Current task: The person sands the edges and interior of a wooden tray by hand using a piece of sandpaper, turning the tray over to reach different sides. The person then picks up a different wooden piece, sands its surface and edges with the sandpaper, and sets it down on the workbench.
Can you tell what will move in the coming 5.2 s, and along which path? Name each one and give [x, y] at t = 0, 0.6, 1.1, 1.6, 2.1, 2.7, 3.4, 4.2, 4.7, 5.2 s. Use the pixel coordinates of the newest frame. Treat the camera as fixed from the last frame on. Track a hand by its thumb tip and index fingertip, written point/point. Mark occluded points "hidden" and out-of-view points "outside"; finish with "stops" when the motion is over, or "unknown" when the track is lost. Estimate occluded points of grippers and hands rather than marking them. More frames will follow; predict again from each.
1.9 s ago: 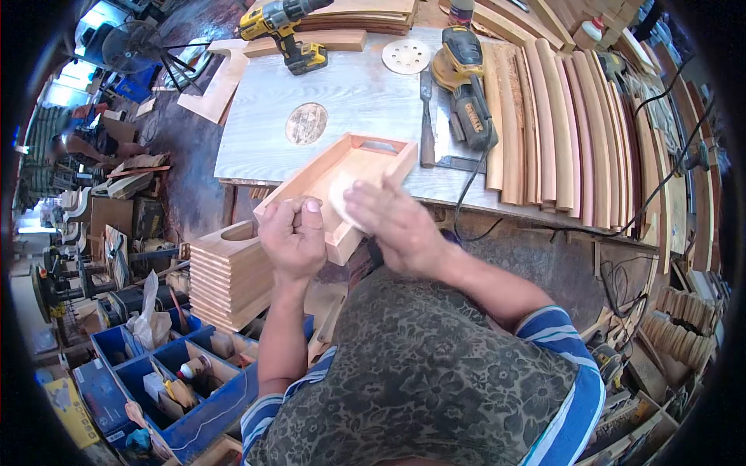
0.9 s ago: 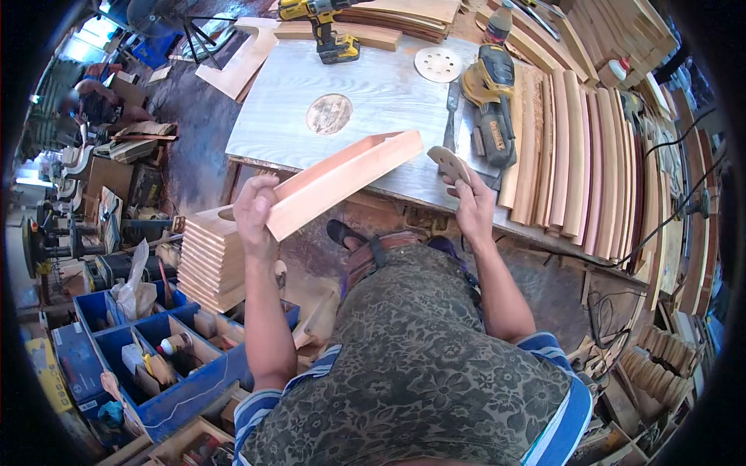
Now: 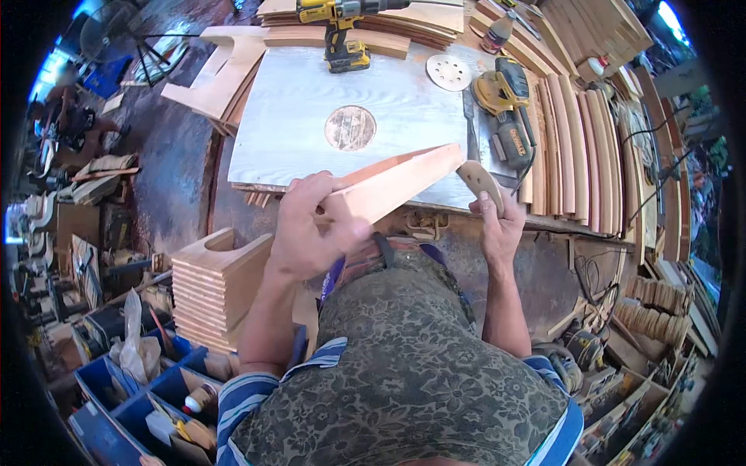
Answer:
wooden tray with handle slots: [390, 184] [425, 166] [450, 172] [436, 162] [435, 168] [442, 162] [431, 156] [404, 148] [399, 165] [410, 139]
folded half-round sandpaper: [479, 185] [499, 201] [498, 175] [511, 132] [512, 141] [519, 179] [488, 95] [435, 71] [373, 102] [459, 65]
left hand: [360, 216]/[345, 213] [444, 194]/[456, 145] [458, 196]/[463, 156] [477, 173]/[478, 128] [478, 175]/[476, 131] [457, 152]/[475, 103] [426, 166]/[422, 96] [398, 142]/[398, 77] [401, 143]/[400, 75] [393, 136]/[401, 77]
right hand: [486, 193]/[483, 178] [494, 220]/[503, 192] [488, 216]/[494, 186] [504, 167]/[510, 137] [496, 176]/[503, 151] [509, 202]/[527, 179] [488, 135]/[496, 97] [445, 111]/[435, 76] [402, 143]/[379, 113] [474, 96]/[460, 62]

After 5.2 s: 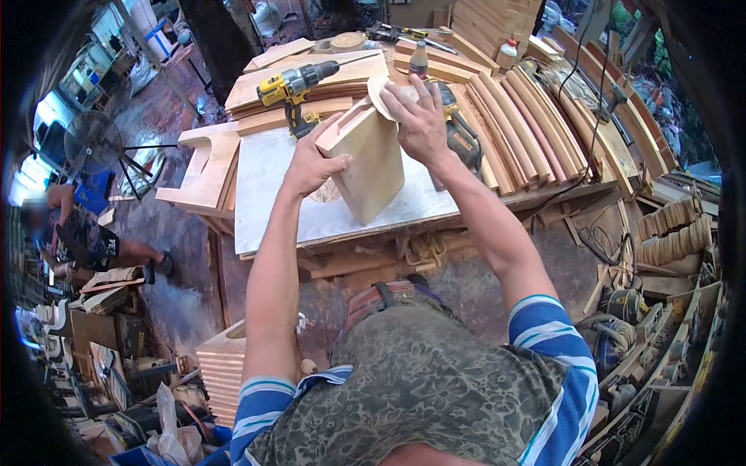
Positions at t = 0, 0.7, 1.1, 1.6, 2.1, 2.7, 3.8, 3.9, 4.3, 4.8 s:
wooden tray with handle slots: [366, 161] [378, 152] [395, 160] [391, 165] [380, 172] [391, 178] [370, 193] [374, 196] stops
folded half-round sandpaper: [381, 96] [430, 105] [430, 129] [401, 117] [393, 133] [403, 147] [401, 152] [384, 151] [379, 154] [410, 148]
left hand: [353, 161]/[345, 120] [356, 165]/[344, 123] [416, 131]/[390, 109] [406, 140]/[387, 131] [384, 155]/[366, 135] [383, 176]/[360, 153] [347, 207]/[321, 195] [360, 202]/[331, 188] [370, 192]/[344, 174] [360, 207]/[328, 192]
right hand: [401, 114]/[381, 93] [442, 124]/[440, 101] [439, 132]/[426, 130] [410, 145]/[406, 110] [401, 156]/[388, 126] [411, 165]/[403, 138] [414, 169]/[407, 144] [399, 174]/[389, 146] [398, 169]/[379, 145] [414, 161]/[406, 147]

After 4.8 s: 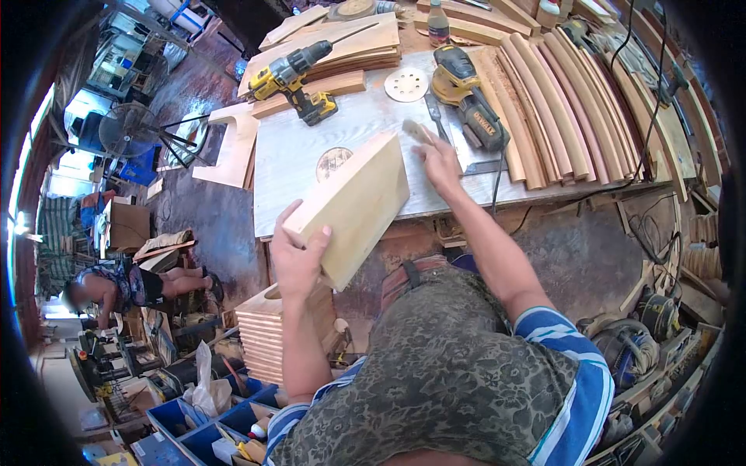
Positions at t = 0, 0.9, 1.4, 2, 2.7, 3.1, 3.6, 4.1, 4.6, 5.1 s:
wooden tray with handle slots: [352, 207] [361, 195] [361, 181] [359, 169] [369, 190] [367, 182] [361, 169] [374, 182] [366, 208] [359, 203]
folded half-round sandpaper: [417, 133] [307, 127] [356, 111] [348, 100] [314, 132] [325, 124] [438, 130] [463, 159] [351, 169] [376, 157]
left hand: [327, 226]/[303, 205] [365, 190]/[346, 174] [365, 172]/[339, 154] [354, 160]/[328, 140] [353, 155]/[327, 139] [352, 162]/[325, 137] [338, 173]/[317, 157] [373, 178]/[353, 155] [372, 189]/[351, 166] [353, 194]/[334, 178]
right hand: [422, 148]/[415, 131] [354, 138]/[318, 124] [384, 144]/[359, 120] [373, 139]/[345, 119] [353, 163]/[318, 148] [363, 148]/[335, 131] [451, 144]/[443, 127] [473, 173]/[461, 161] [381, 190]/[351, 158] [395, 174]/[370, 148]

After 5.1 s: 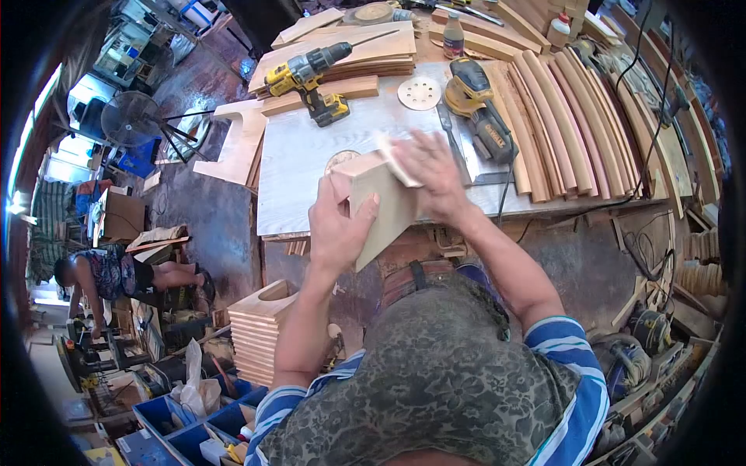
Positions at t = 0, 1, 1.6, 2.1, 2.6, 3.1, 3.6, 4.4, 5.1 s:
wooden tray with handle slots: [379, 204] [378, 201] [414, 172] [387, 184] [397, 188] [405, 180] [419, 164] [416, 156] [421, 158]
folded half-round sandpaper: [395, 161] [411, 149] [350, 189] [448, 147] [447, 137] [441, 117] [448, 100] [443, 92] [449, 83]
left hand: [374, 195]/[354, 178] [361, 202]/[341, 182] [389, 200]/[365, 175] [357, 197]/[360, 152] [434, 182]/[427, 141] [449, 181]/[424, 138] [455, 153]/[437, 108] [451, 144]/[424, 102] [450, 148]/[418, 106]
right hand: [412, 178]/[391, 151] [426, 168]/[411, 141] [385, 210]/[358, 182] [475, 164]/[457, 142] [478, 140]/[461, 136] [456, 129]/[457, 115] [457, 114]/[452, 114] [454, 100]/[450, 107] [456, 99]/[450, 102]

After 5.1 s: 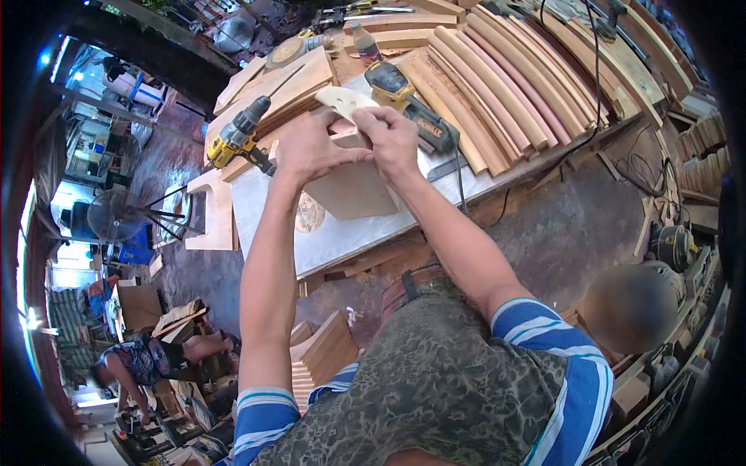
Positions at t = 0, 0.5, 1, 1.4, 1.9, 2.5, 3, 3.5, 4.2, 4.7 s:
wooden tray with handle slots: [350, 184] [347, 183] [342, 189] [343, 194] [330, 242] [312, 260] [315, 244] [314, 246] [330, 240] [334, 250]
folded half-round sandpaper: [346, 104] [343, 113] [345, 121] [336, 115] [378, 163] [347, 239] [339, 258] [334, 272] [327, 256] [344, 226]
left hand: [370, 165]/[333, 135] [371, 162]/[335, 133] [366, 158]/[332, 136] [370, 170]/[335, 149] [344, 254]/[327, 259] [321, 261]/[322, 281] [316, 256]/[322, 264] [296, 255]/[309, 257] [283, 259]/[287, 248] [283, 262]/[287, 251]
right hand: [356, 117]/[357, 120] [354, 115]/[357, 121] [350, 128]/[360, 129] [350, 116]/[356, 119] [385, 165]/[391, 149] [357, 241]/[351, 240] [343, 268]/[344, 257] [360, 276]/[333, 262] [360, 262]/[326, 251] [372, 237]/[341, 220]

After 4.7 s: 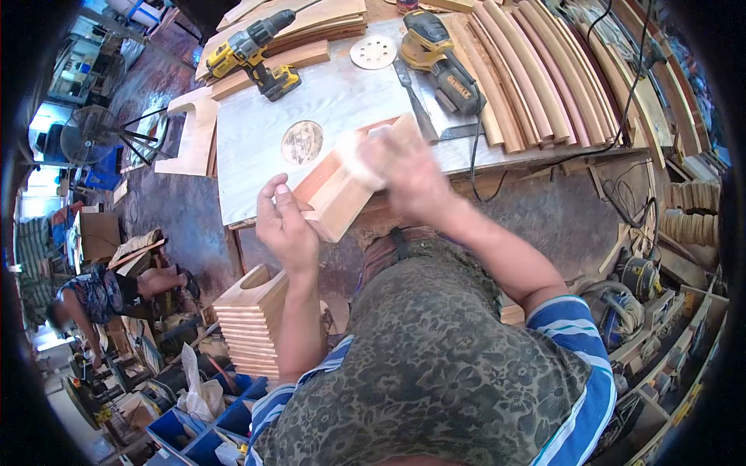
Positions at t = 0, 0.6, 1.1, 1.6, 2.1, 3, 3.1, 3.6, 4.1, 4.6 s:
wooden tray with handle slots: [344, 184] [342, 185] [347, 180] [327, 187] [328, 176] [346, 146] [344, 142] [339, 125] [334, 130] [323, 139]
folded half-round sandpaper: [359, 160] [383, 143] [366, 197] [437, 162] [463, 193] [435, 208] [439, 208] [401, 171] [376, 145] [369, 137]
left hand: [281, 188]/[287, 176] [283, 186]/[290, 176] [332, 199]/[334, 185] [319, 197]/[318, 182] [350, 188]/[343, 179] [351, 121]/[320, 50] [345, 112]/[319, 53] [343, 96]/[339, 50] [351, 86]/[346, 50] [347, 81]/[358, 47]
right hand: [386, 179]/[359, 152] [401, 160]/[380, 140] [400, 207]/[365, 196] [454, 179]/[440, 159] [477, 194]/[471, 189] [442, 202]/[445, 198] [446, 195]/[449, 191] [398, 173]/[398, 164] [387, 161]/[374, 140] [381, 162]/[370, 140]

